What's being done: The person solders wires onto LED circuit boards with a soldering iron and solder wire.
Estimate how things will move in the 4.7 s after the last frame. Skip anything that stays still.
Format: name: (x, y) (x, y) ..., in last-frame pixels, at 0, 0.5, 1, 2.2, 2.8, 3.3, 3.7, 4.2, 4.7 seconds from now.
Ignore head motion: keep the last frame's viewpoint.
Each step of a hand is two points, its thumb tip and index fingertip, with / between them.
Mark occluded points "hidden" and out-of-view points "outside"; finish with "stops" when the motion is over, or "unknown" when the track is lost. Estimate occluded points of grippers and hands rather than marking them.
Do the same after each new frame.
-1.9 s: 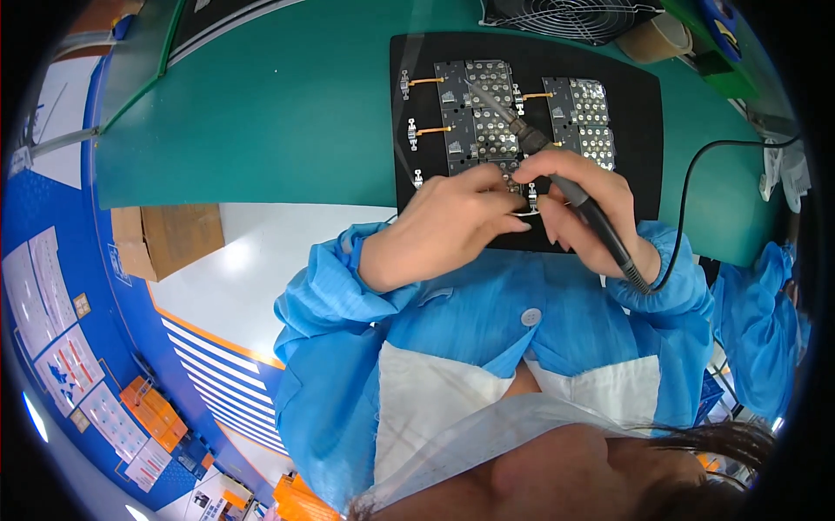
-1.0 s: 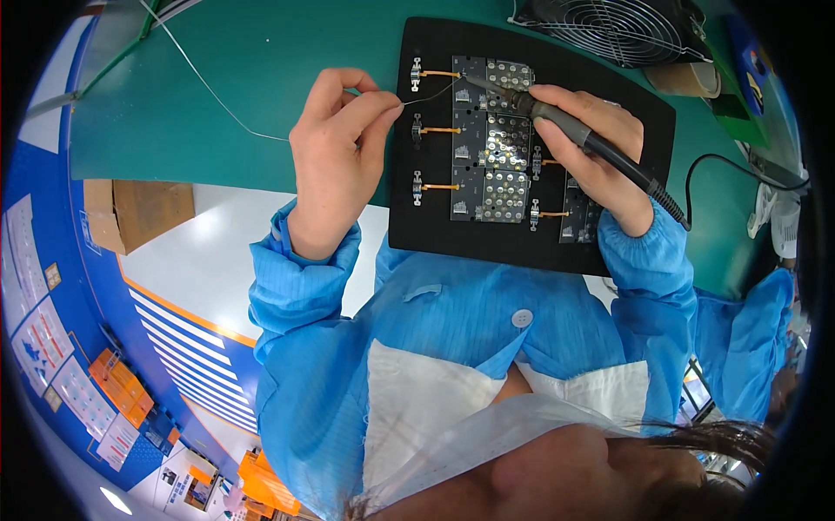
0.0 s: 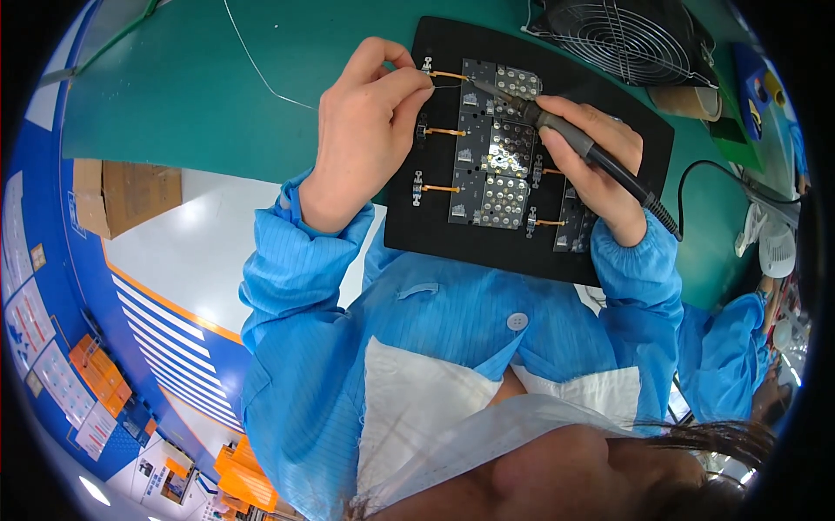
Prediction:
black and grey soldering iron: (578, 141) (575, 138) (572, 138) (570, 140) (570, 138) (571, 137) (572, 135) (593, 156) (686, 239)
thin silver solder wire: (303, 106) (320, 95) (306, 78) (305, 76) (297, 73) (289, 66) (282, 60) (274, 52) (268, 132)
left hand: (419, 92)/(421, 85) (436, 77)/(437, 61) stops
right hand: (542, 133)/(540, 99) (540, 132)/(539, 97) (538, 133)/(536, 99) (534, 135)/(533, 99) (532, 134)/(532, 101) (531, 133)/(532, 99) (533, 132)/(531, 98) (549, 148)/(550, 111) (674, 228)/(684, 203)

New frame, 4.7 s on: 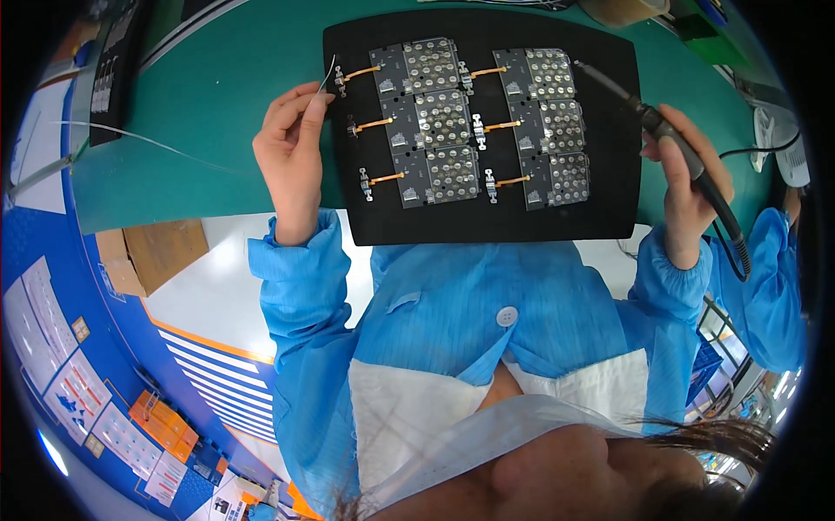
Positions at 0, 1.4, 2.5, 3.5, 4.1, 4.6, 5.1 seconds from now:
black and grey soldering iron: (678, 148) (522, 147) (521, 146) (522, 142) (524, 141) (524, 143) (532, 142)
thin silver solder wire: (235, 169) (264, 177) (280, 158) (269, 135) stops
left hand: (320, 102)/(326, 94) (347, 142)/(350, 136) (365, 121)/(364, 115) (390, 108)/(384, 101) stops
right hand: (660, 139)/(663, 108) (470, 150)/(465, 117) (475, 145)/(465, 111) (480, 143)/(470, 108) (481, 145)/(471, 107) (482, 146)/(473, 110) (488, 145)/(480, 108)

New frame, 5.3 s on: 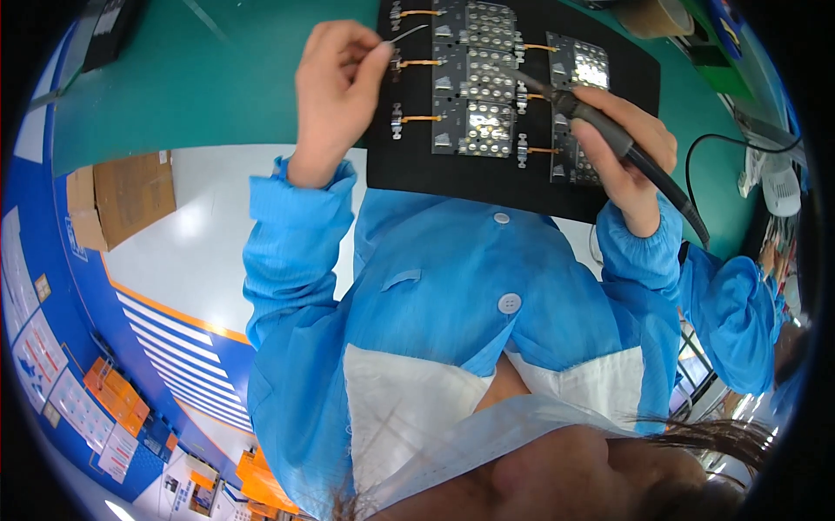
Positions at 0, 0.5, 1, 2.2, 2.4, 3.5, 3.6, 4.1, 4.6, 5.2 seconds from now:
black and grey soldering iron: (616, 139) (698, 84) (556, 173) (551, 163) stops
thin silver solder wire: (235, 48) (257, 111) (274, 126) (419, 95) (422, 91) (408, 94) stops
left hand: (385, 50)/(376, 42) (354, 95)/(348, 94) (385, 119)/(384, 113) (414, 104)/(410, 98) (420, 103)/(414, 92) (412, 104)/(410, 94) stops
right hand: (574, 124)/(580, 88) (684, 60)/(696, 46) (511, 164)/(513, 127) (510, 158)/(509, 121) (511, 155)/(510, 117) (504, 158)/(502, 123) stops

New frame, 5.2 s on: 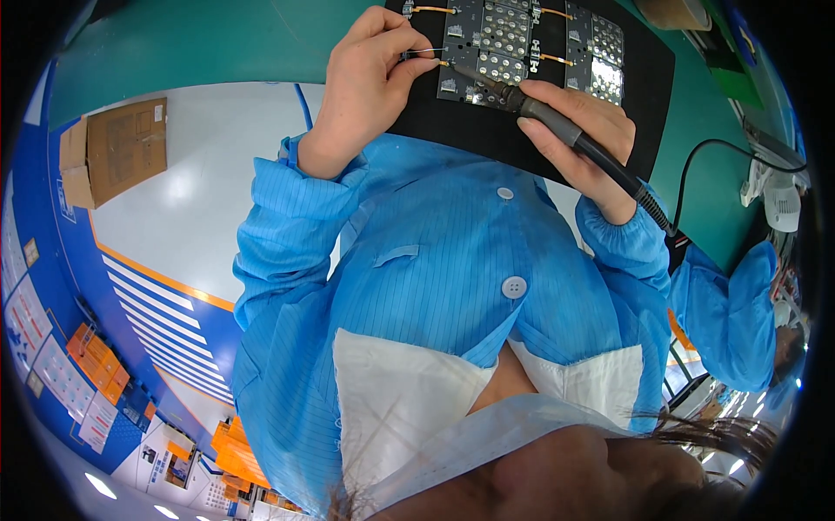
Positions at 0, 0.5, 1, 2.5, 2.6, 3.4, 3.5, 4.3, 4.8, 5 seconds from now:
black and grey soldering iron: (565, 131) (566, 131) (568, 133) (643, 122) (637, 130) (633, 84) (634, 85) (643, 96) stops
thin silver solder wire: (423, 51) (421, 51) (421, 51) outside outside outside outside outside outside outside
left hand: (424, 61)/(422, 51) (425, 62)/(422, 52) (425, 61)/(421, 51) (564, 112)/(574, 102) (572, 135)/(584, 125) (456, 26)/(462, 17) (458, 25)/(464, 17) (485, 27)/(491, 20) (504, 24)/(510, 12) (511, 31)/(516, 16)

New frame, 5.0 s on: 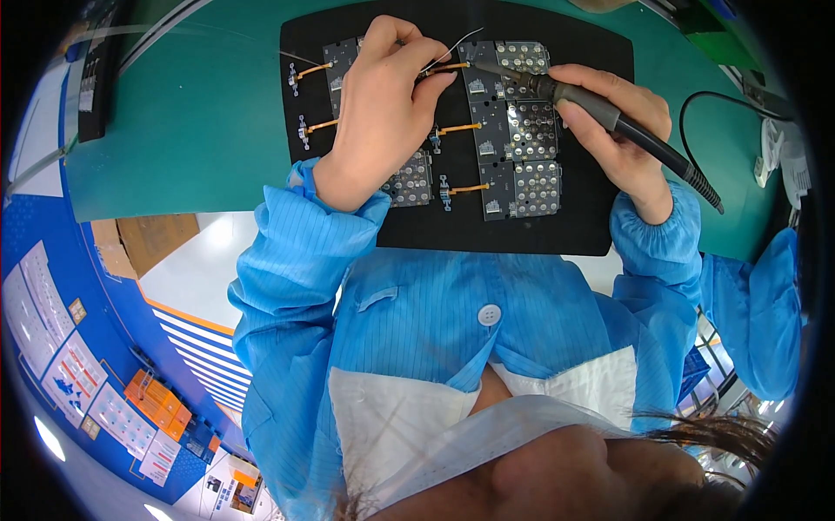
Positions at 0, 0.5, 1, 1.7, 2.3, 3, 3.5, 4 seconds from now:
black and grey soldering iron: (604, 113) (610, 117) (615, 116) (619, 116) (720, 101) (617, 177) (607, 168) (611, 167)
thin silver solder wire: (313, 64) (320, 55) (325, 51) (309, 54) (293, 57) (313, 132) (321, 118) (342, 105)
left hand: (441, 77)/(439, 60) (451, 68)/(449, 55) (456, 66)/(454, 53) unknown
right hand: (559, 109)/(555, 73) (567, 113)/(562, 77) (571, 114)/(566, 77) (575, 113)/(573, 79) (706, 102)/(717, 75) (579, 169)/(581, 133) (567, 161)/(569, 124) (572, 160)/(572, 125)

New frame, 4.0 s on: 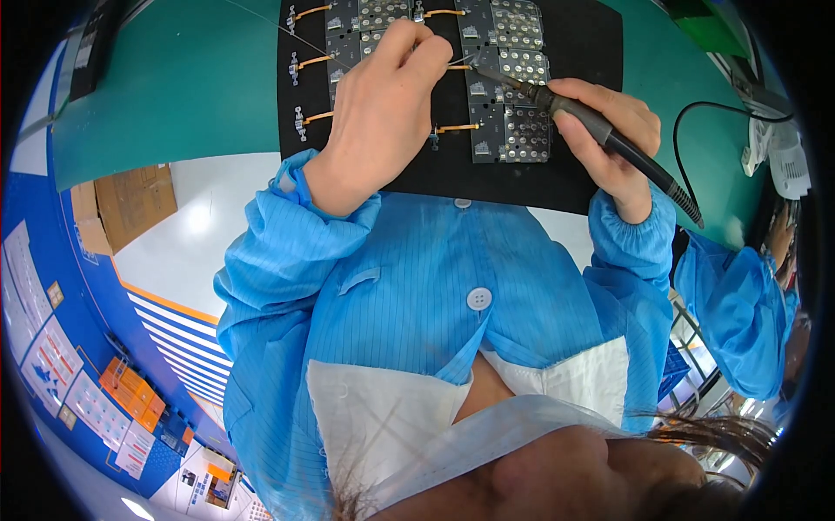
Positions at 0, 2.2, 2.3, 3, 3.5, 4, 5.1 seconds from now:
black and grey soldering iron: (595, 125) (608, 126) (610, 128) (700, 85) (601, 119) (565, 163) (596, 177)
thin silver solder wire: (330, 57) (339, 45) (339, 45) (327, 34) (324, 69) (353, 113) (304, 120)
left hand: (426, 74)/(441, 63) (455, 69)/(452, 57) (456, 69)/(454, 57) (449, 58)/(450, 49) (469, 118)/(476, 111) (460, 176)/(472, 166) (407, 140)/(408, 131)
right hand: (556, 118)/(556, 84) (569, 121)/(570, 87) (570, 122)/(571, 88) (676, 64)/(686, 39) (567, 102)/(570, 55) (532, 166)/(531, 123) (561, 167)/(563, 136)

